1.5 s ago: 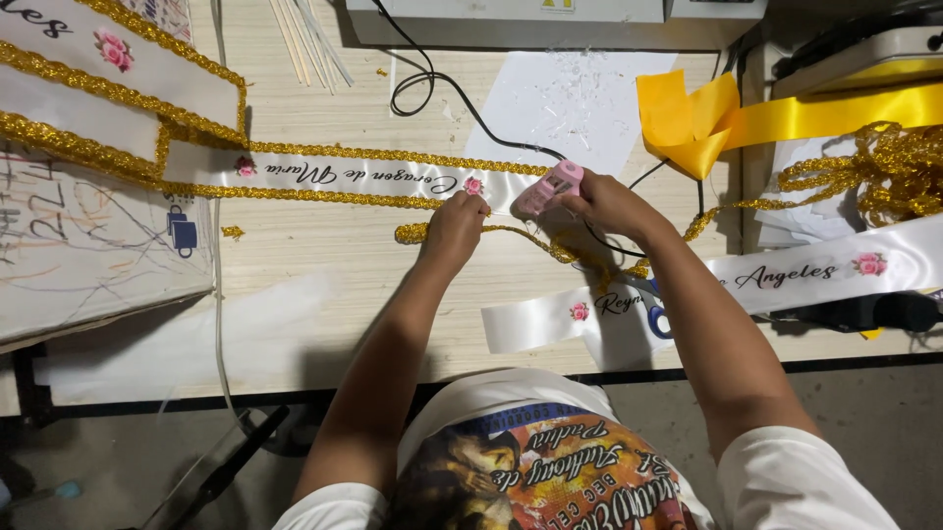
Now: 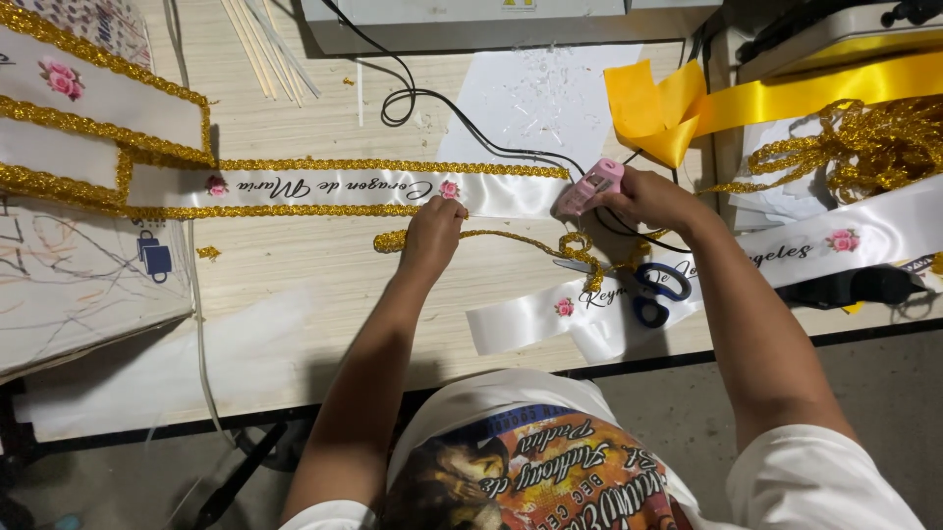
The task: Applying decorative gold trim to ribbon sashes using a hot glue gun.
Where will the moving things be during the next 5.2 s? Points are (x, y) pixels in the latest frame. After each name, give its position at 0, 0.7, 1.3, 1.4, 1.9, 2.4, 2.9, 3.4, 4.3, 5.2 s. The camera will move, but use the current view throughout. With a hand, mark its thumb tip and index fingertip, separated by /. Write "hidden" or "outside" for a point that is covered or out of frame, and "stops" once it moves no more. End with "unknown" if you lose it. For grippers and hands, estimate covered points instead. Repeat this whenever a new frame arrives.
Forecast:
pink hot glue gun: (592, 185) (602, 192) (599, 116) stops
gold braided trim strand: (498, 234) (498, 232) (501, 255) (501, 251) (474, 239) (499, 241) (504, 222) (523, 226) (535, 216) (534, 212)
left hand: (460, 217)/(460, 215) (460, 217)/(461, 213) (474, 245)/(471, 227) (475, 245)/(468, 228) (429, 249)/(408, 228) (484, 252)/(485, 244) (480, 240)/(476, 215) (489, 241)/(482, 209) (488, 239)/(483, 208) (492, 241)/(491, 208)
right hand: (600, 200)/(609, 187) (610, 206)/(617, 185) (603, 137)/(607, 114) (603, 139)/(611, 115) (529, 245)/(517, 231) (517, 226)/(512, 244) (511, 227)/(505, 235) (549, 246)/(553, 237) (592, 229)/(599, 224) (586, 209)/(602, 206)

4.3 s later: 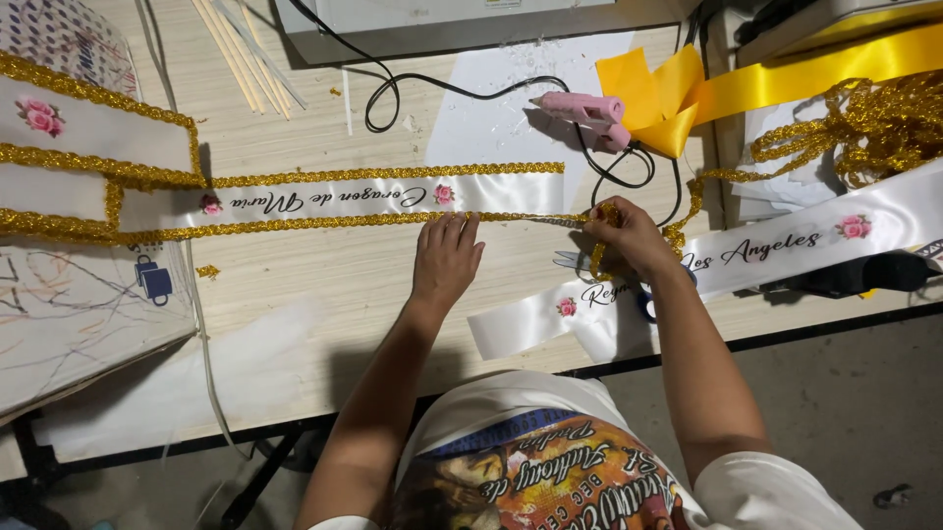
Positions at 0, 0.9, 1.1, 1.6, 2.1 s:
right hand: (587, 228)/(593, 222) (580, 207)/(596, 203) (581, 208)/(592, 201) (569, 223)/(556, 207) (581, 235)/(565, 210)

